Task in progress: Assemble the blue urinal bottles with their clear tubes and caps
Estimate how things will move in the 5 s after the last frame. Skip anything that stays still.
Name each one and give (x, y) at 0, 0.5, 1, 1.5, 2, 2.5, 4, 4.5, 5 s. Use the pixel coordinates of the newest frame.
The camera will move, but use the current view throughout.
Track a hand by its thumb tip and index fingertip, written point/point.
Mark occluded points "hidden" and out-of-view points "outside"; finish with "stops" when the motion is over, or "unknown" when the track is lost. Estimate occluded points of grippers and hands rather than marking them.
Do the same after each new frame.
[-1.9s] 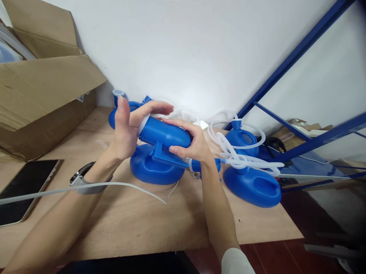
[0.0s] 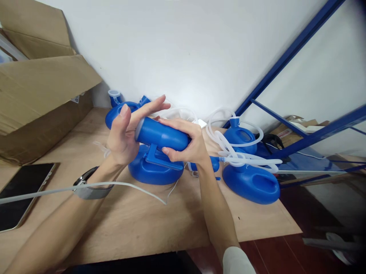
blue funnel cup with handle: (162, 136) (181, 132) (185, 130) (179, 134) (174, 138) (156, 127) (170, 137) stops
clear tube with cap: (174, 108) (174, 108) (174, 108) (142, 115) (139, 116) (129, 107) hidden hidden hidden
left hand: (133, 97)/(168, 102) (139, 98)/(153, 98) (135, 132)/(133, 125) (132, 134)/(129, 129) (127, 129)/(125, 126) (116, 111)/(109, 109) (118, 154)/(121, 138) (117, 152)/(108, 139) (116, 152)/(112, 142)
right hand: (160, 150)/(155, 122) (180, 143)/(176, 118) (186, 136)/(183, 117) (180, 137)/(176, 121) (174, 141)/(170, 126) (159, 123)/(162, 116) (169, 137)/(171, 132) (146, 166)/(139, 144) (147, 164)/(138, 145)

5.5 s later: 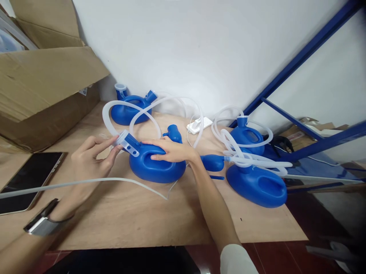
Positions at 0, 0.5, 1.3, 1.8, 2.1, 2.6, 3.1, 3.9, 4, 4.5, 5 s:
blue urinal bottle: (156, 161) (157, 162) (157, 163) (157, 163) (156, 162) (155, 165) (150, 174) stops
clear tube with cap: (144, 110) (144, 111) (149, 116) (151, 116) (150, 116) (150, 115) (150, 114) (150, 114) (150, 113) (149, 113) (147, 114)
left hand: (121, 143)/(117, 135) (128, 149)/(131, 137) (134, 136)/(129, 133) (131, 136)/(130, 138) (131, 136)/(129, 139) (132, 135)/(123, 122) (133, 141)/(115, 138) (129, 137)/(115, 142) (129, 138)/(115, 142) (132, 142)/(120, 135) (127, 143)/(124, 135)
right hand: (149, 158)/(141, 141) (151, 159)/(141, 145) (149, 160)/(136, 145) (149, 158)/(136, 143) (148, 158)/(135, 142) (145, 164)/(140, 140) (120, 150)/(121, 125) (123, 160)/(119, 134) (126, 158)/(120, 133) (139, 140)/(140, 141) (133, 146)/(137, 144)

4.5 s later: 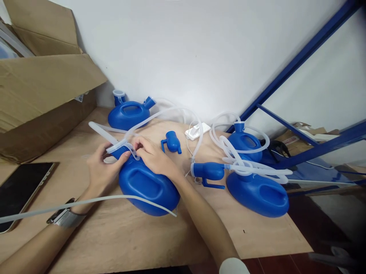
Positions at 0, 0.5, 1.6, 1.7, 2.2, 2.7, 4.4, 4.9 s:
blue funnel cup with handle: (172, 142) (172, 142) (172, 142) (172, 142) (169, 139) (173, 140) (173, 140) (170, 134)
blue urinal bottle: (148, 185) (148, 185) (148, 185) (148, 185) (148, 183) (148, 177) (162, 176) (162, 176)
left hand: (128, 151)/(116, 144) (123, 152)/(119, 143) (130, 151)/(117, 146) (130, 152)/(118, 145) (127, 150)/(120, 142) (122, 149)/(114, 142) (177, 147)/(176, 144) unknown
right hand: (135, 149)/(137, 150) (129, 156)/(133, 153) (130, 158)/(128, 154) (130, 159)/(127, 154) (161, 137)/(162, 130) (196, 155)/(190, 145) (203, 125)/(203, 122) (192, 129)/(190, 129)

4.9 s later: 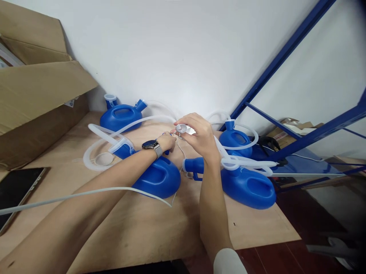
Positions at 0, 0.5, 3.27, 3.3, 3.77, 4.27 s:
blue funnel cup with handle: (160, 134) (157, 129) (104, 111) (103, 110) (98, 110) hidden
clear tube with cap: (139, 121) (103, 163) (88, 159) stops
right hand: (176, 128)/(175, 128) (189, 122)/(190, 95) (174, 135)/(166, 126) (174, 135)/(166, 124) (164, 134)/(169, 132) (163, 132)/(159, 125)

